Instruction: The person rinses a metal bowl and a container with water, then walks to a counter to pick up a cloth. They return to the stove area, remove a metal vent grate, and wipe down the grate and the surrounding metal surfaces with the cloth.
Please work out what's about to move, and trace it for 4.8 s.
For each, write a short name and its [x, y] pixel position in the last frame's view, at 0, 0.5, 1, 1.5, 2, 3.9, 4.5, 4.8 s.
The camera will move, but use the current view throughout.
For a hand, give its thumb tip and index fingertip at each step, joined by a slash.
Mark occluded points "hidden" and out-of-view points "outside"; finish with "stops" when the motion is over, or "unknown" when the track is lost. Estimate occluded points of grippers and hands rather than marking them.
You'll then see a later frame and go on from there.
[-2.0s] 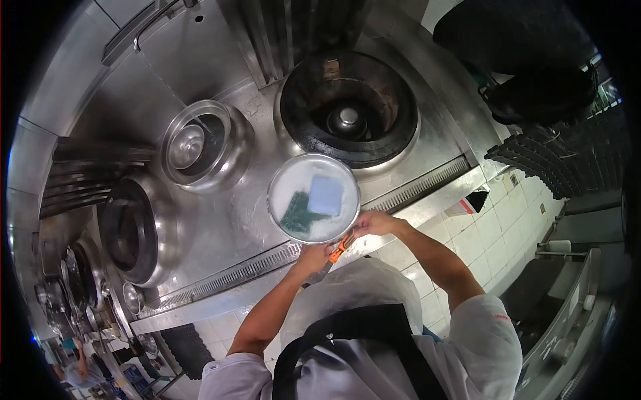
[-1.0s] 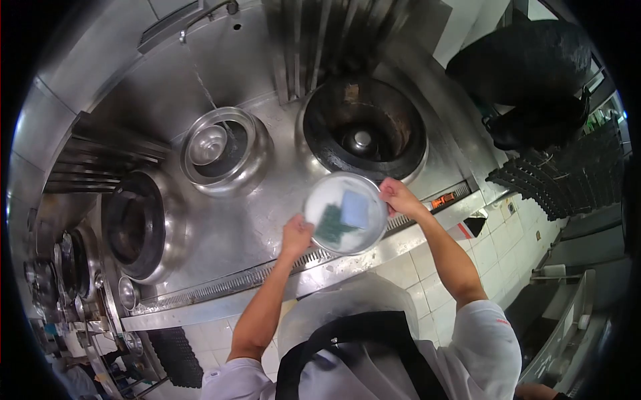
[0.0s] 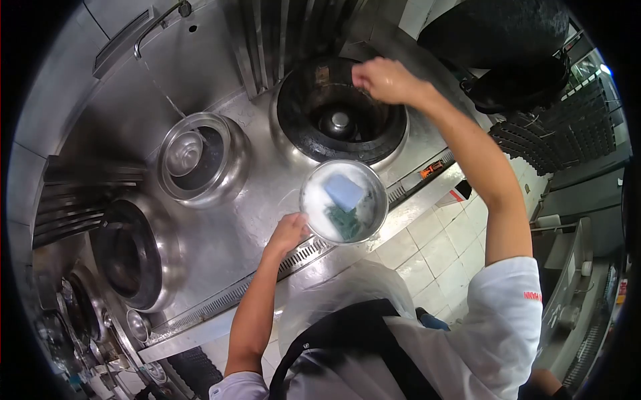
gray cloth: hidden hidden hidden hidden hidden [606, 309] [595, 316] [563, 295]
left hand: [305, 216]/[309, 225] [328, 213]/[329, 192] [336, 220]/[344, 199] [444, 225]/[446, 227] [535, 250]/[533, 251] unknown
right hand: [367, 85]/[363, 84] [347, 212]/[337, 194] [367, 246]/[368, 240] [431, 318]/[432, 316] [400, 367]/[397, 366] [516, 237]/[515, 234] [556, 284]/[553, 286] [568, 294]/[561, 301]

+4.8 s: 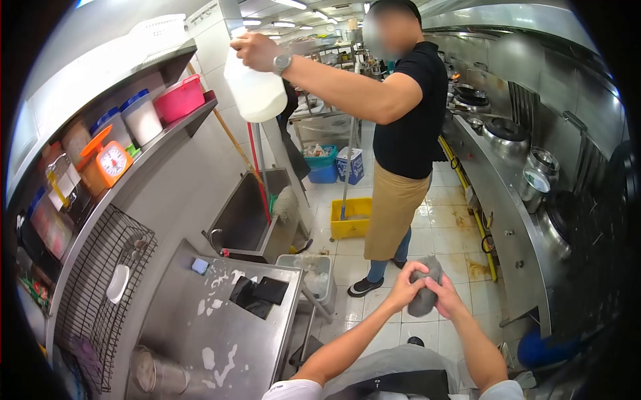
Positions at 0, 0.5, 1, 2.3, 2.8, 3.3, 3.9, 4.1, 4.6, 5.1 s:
gray cloth: [425, 285] [467, 246] [494, 209] [504, 187] [539, 186] [528, 178] [528, 140] [534, 138] stops
left hand: [423, 281]/[421, 270] [457, 247]/[451, 244] [497, 199]/[493, 196] [484, 175]/[481, 173] [530, 181]/[532, 180] [510, 162]/[522, 177] [512, 129]/[513, 133] [518, 123]/[518, 124] [530, 126]/[528, 126] [538, 132]/[537, 136]
right hand: [431, 280]/[427, 268] [479, 244]/[484, 237] [491, 216]/[493, 205] [531, 182]/[526, 178] [556, 168]/[544, 167] [545, 170]/[540, 169] [547, 141]/[547, 143] [553, 143]/[554, 147] [556, 133]/[556, 137] [541, 140]/[542, 133]

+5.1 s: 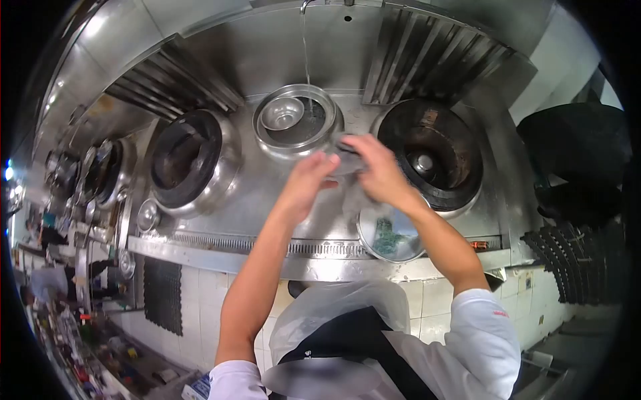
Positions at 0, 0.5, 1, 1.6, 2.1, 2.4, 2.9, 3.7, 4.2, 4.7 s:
gray cloth: [348, 165] [368, 211] [359, 213] [363, 166] [267, 195] [269, 201] [276, 182] [295, 193] [284, 191] [285, 191]
left hand: [331, 156]/[334, 162] [360, 223]/[356, 202] [364, 220]/[359, 206] [337, 153]/[353, 165] [269, 184]/[281, 181] [260, 198]/[263, 200] [281, 188]/[278, 183] [282, 183]/[284, 184] [263, 188]/[260, 182] [271, 192]/[281, 191]
right hand: [367, 170]/[348, 145] [371, 226]/[373, 208] [364, 220]/[370, 217] [365, 149]/[367, 146] [263, 178]/[270, 184] [278, 181]/[284, 186] [280, 172]/[279, 173] [309, 174]/[309, 176] [312, 179]/[316, 170] [254, 189]/[259, 192]

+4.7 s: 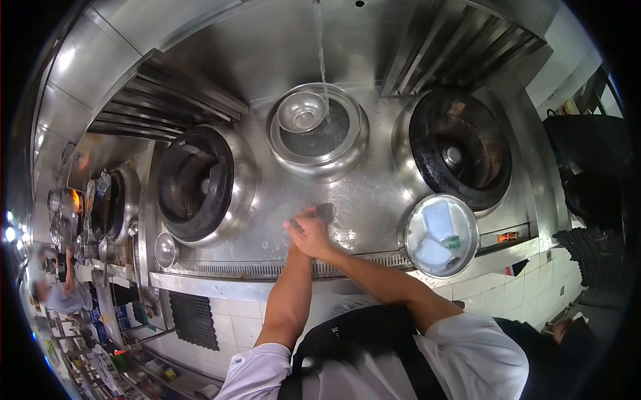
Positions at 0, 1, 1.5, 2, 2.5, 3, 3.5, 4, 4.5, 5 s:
gray cloth: [320, 214] [324, 212] [328, 226] [325, 234] [310, 218] [299, 229] [305, 225] [311, 213] [299, 229] [318, 218]
left hand: [302, 213]/[313, 211] [304, 186]/[311, 190] [302, 216]/[311, 215] [320, 221]/[320, 225] [304, 207]/[310, 202] [296, 212]/[311, 210] [297, 213]/[305, 210] [283, 213]/[293, 208] [300, 213]/[311, 212] [305, 211]/[317, 207]
right hand: [289, 223]/[294, 224] [315, 199]/[310, 182] [298, 226]/[302, 221] [310, 212]/[313, 216] [311, 217]/[310, 213] [295, 228]/[299, 223] [306, 201]/[304, 202] [327, 226]/[331, 221] [299, 236]/[300, 230] [328, 204]/[321, 206]

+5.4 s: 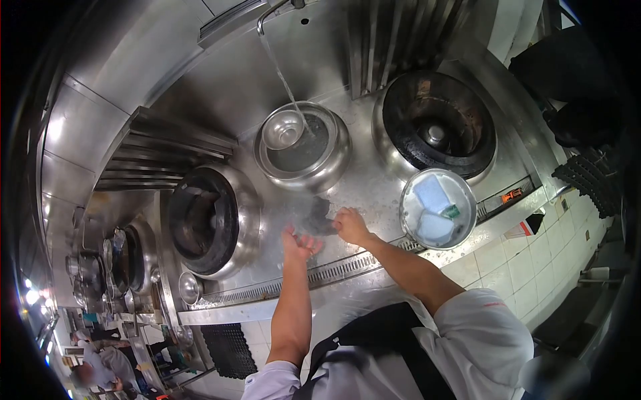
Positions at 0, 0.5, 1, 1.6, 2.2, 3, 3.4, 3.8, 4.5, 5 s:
gray cloth: [312, 216] [307, 235] [322, 236] [312, 226] [329, 216] [319, 223] [315, 221] hidden hidden [304, 227]
left hand: [292, 227]/[302, 232] [304, 222]/[311, 219] [316, 233]/[320, 232] [293, 239]/[287, 230] [328, 230]/[318, 217] [308, 223]/[310, 220] [304, 221]/[307, 217] [311, 215]/[313, 214] [311, 232]/[314, 232] [299, 220]/[299, 218]
right hand: [335, 226]/[337, 224] [296, 238]/[301, 236] [330, 230]/[325, 212] [320, 217]/[322, 210] [334, 201]/[327, 206] [322, 210]/[320, 215] [316, 211]/[310, 217] [315, 209]/[307, 214] [316, 221]/[308, 230] [307, 216]/[303, 222]

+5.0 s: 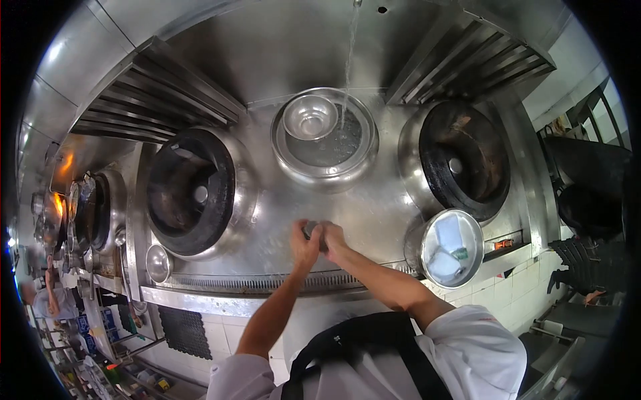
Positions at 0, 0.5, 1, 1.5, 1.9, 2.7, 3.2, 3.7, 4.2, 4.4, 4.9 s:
gray cloth: [314, 233] [289, 220] [313, 218] [322, 223] [306, 225] [302, 211] [324, 217] [334, 236] [343, 230] hidden hidden
small steel bowl: [311, 117] [310, 118] [312, 137] [301, 152] [284, 167] [320, 172] [349, 170] stops
left hand: [313, 226]/[312, 222] [273, 208]/[286, 204] [314, 203]/[316, 205] [320, 193]/[313, 188] [298, 193]/[297, 190] [294, 202]/[295, 194] [313, 219]/[312, 211] [322, 226]/[332, 226] [328, 209]/[332, 217] [341, 209]/[339, 220] [377, 222]/[368, 224]
right hand: [319, 221]/[312, 226] [321, 132]/[327, 136] [337, 141]/[336, 128] [314, 167]/[320, 156] [299, 174]/[304, 152] [338, 144]/[337, 119] [339, 207]/[330, 203] [333, 230]/[336, 225] [345, 219]/[337, 222] [336, 220]/[328, 221] [359, 218]/[353, 213]

